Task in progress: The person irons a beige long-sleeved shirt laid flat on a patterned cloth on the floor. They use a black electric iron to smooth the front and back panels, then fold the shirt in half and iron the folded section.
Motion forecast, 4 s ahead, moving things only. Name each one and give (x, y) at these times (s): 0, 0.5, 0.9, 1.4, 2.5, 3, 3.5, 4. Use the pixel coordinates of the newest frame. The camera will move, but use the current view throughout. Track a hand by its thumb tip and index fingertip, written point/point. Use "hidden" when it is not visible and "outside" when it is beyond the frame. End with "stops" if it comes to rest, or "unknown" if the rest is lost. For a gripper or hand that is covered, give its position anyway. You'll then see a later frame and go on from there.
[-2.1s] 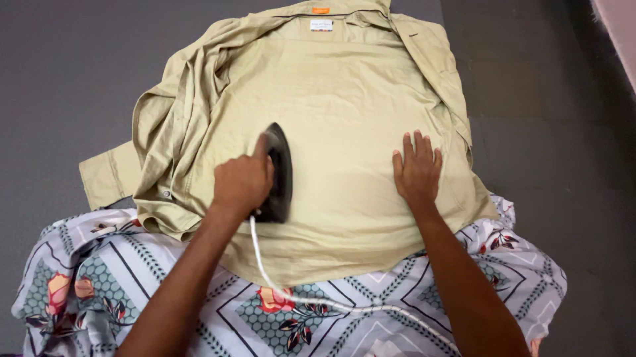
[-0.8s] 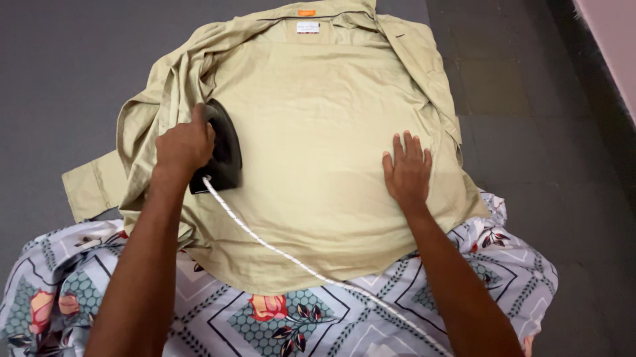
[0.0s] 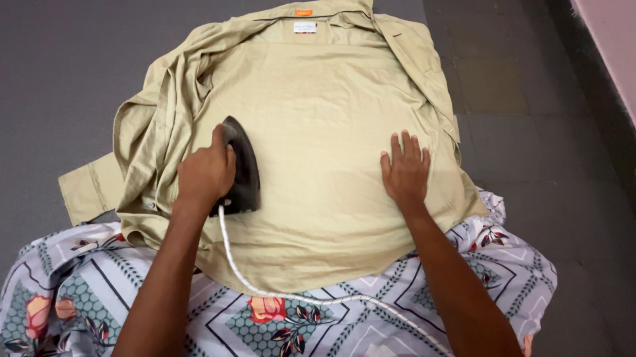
black electric iron: (236, 169) (242, 161) (254, 181) (262, 149) (291, 141) (301, 186) (312, 142) (320, 177)
left hand: (230, 148)/(217, 125) (238, 141)/(223, 119) (252, 163)/(241, 140) (258, 129)/(245, 107) (291, 120)/(281, 100) (306, 170)/(295, 146) (319, 120)/(308, 97) (341, 159)/(317, 135)

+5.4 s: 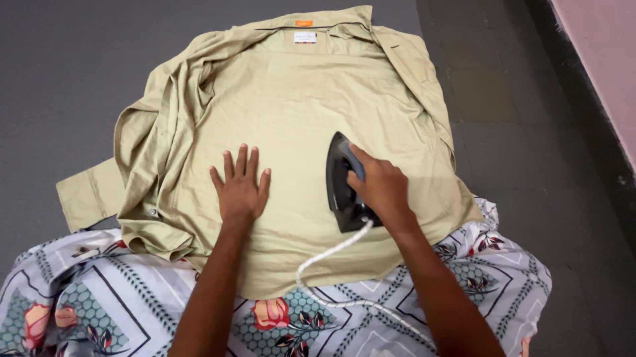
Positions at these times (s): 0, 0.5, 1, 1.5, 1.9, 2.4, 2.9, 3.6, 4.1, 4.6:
black electric iron: (350, 184) (364, 162) (374, 184) (384, 164) (390, 187) (402, 166) (407, 192) (407, 165) (399, 200) (392, 162)
right hand: (349, 176)/(353, 145) (366, 150)/(371, 121) (378, 175)/(383, 146) (388, 153)/(394, 125) (396, 176)/(400, 149) (406, 153)/(413, 125) (413, 182)/(419, 155) (413, 150)/(421, 126) (405, 189)/(411, 161) (397, 150)/(402, 124)

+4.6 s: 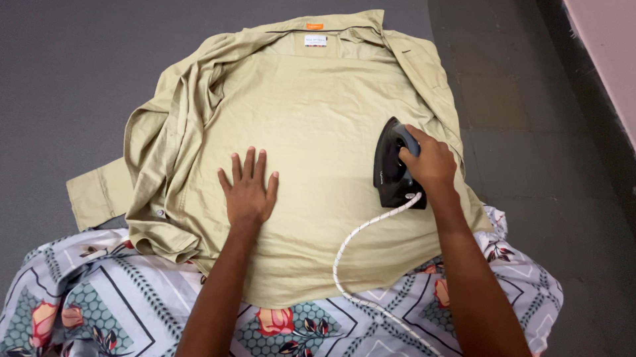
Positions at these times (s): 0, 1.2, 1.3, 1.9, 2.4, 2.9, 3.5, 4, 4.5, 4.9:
black electric iron: (397, 165) (377, 175) (377, 184) (370, 187) (366, 180) (363, 204) (358, 165) (362, 209) (347, 159) (338, 185)
right hand: (403, 152)/(409, 126) (382, 163)/(387, 137) (380, 172)/(385, 145) (371, 174)/(377, 146) (368, 168)/(373, 140) (365, 194)/(370, 165) (360, 153)/(365, 125) (363, 200)/(367, 169) (346, 145)/(351, 118) (333, 170)/(343, 144)

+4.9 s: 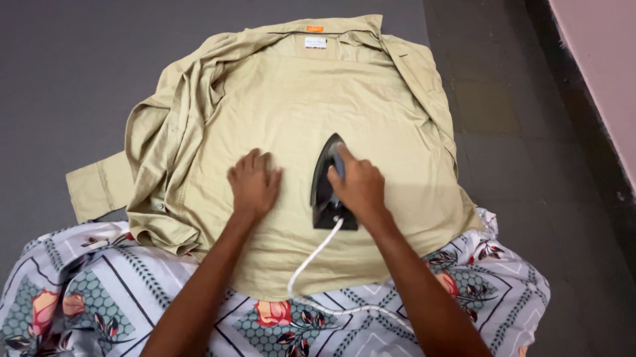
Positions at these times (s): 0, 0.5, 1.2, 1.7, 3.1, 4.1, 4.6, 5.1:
black electric iron: (334, 184) (310, 199) (255, 171) (252, 194) (251, 171) (258, 179) (258, 171) (267, 193)
left hand: (280, 168)/(267, 150) (316, 186)/(307, 157) (252, 154)/(244, 133) (254, 168)/(240, 155) (251, 142)/(242, 130) (258, 151)/(248, 139) (260, 142)/(250, 133) (267, 166)/(257, 155)
right hand: (329, 170)/(339, 144) (386, 152)/(400, 139) (401, 168)/(418, 152) stops

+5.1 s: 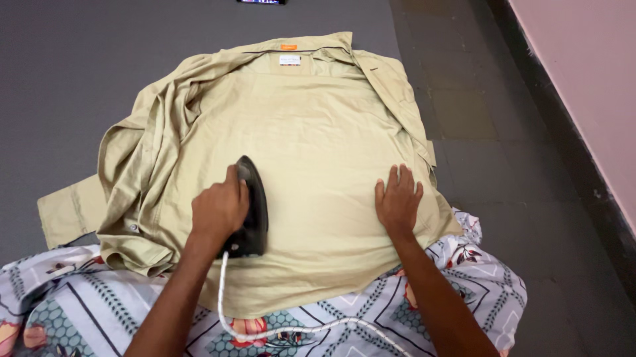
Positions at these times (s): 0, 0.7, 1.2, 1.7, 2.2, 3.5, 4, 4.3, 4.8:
black electric iron: (244, 209) (243, 185) (263, 195) (272, 179) (288, 208) (313, 194) (316, 195) (312, 192) (351, 210)
left hand: (243, 182)/(233, 171) (242, 156)/(232, 147) (265, 170)/(256, 154) (276, 151)/(264, 137) (295, 182)/(284, 167) (328, 167)/(315, 159) (269, 191)/(256, 167) stops
right hand: (377, 177)/(395, 161) (379, 178)/(395, 162) (378, 179)/(396, 163) (379, 179)/(396, 163) (380, 179)/(396, 164) (379, 179)/(395, 163) (349, 175)/(358, 162) (303, 177)/(321, 148) (350, 199)/(356, 168)

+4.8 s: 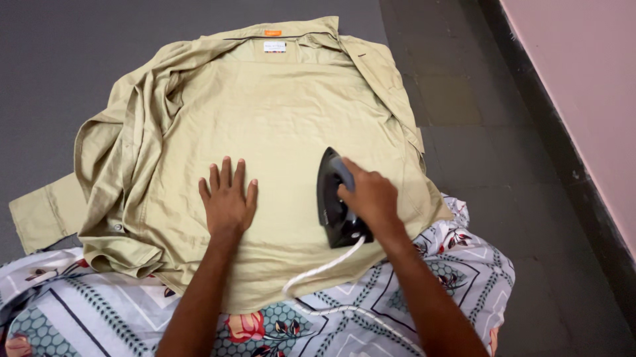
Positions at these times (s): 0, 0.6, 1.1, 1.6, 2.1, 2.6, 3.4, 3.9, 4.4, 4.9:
black electric iron: (341, 199) (365, 199) (373, 174) (371, 194) (374, 164) (374, 196) (373, 180) (379, 184) (377, 183) (367, 193)
right hand: (340, 188)/(345, 157) (368, 188)/(370, 157) (375, 163)/(380, 134) (375, 183)/(377, 153) (377, 150)/(382, 122) (378, 187)/(382, 157) (376, 166)/(381, 140) (382, 172)/(389, 144) (381, 170)/(385, 143) (368, 179)/(374, 152)

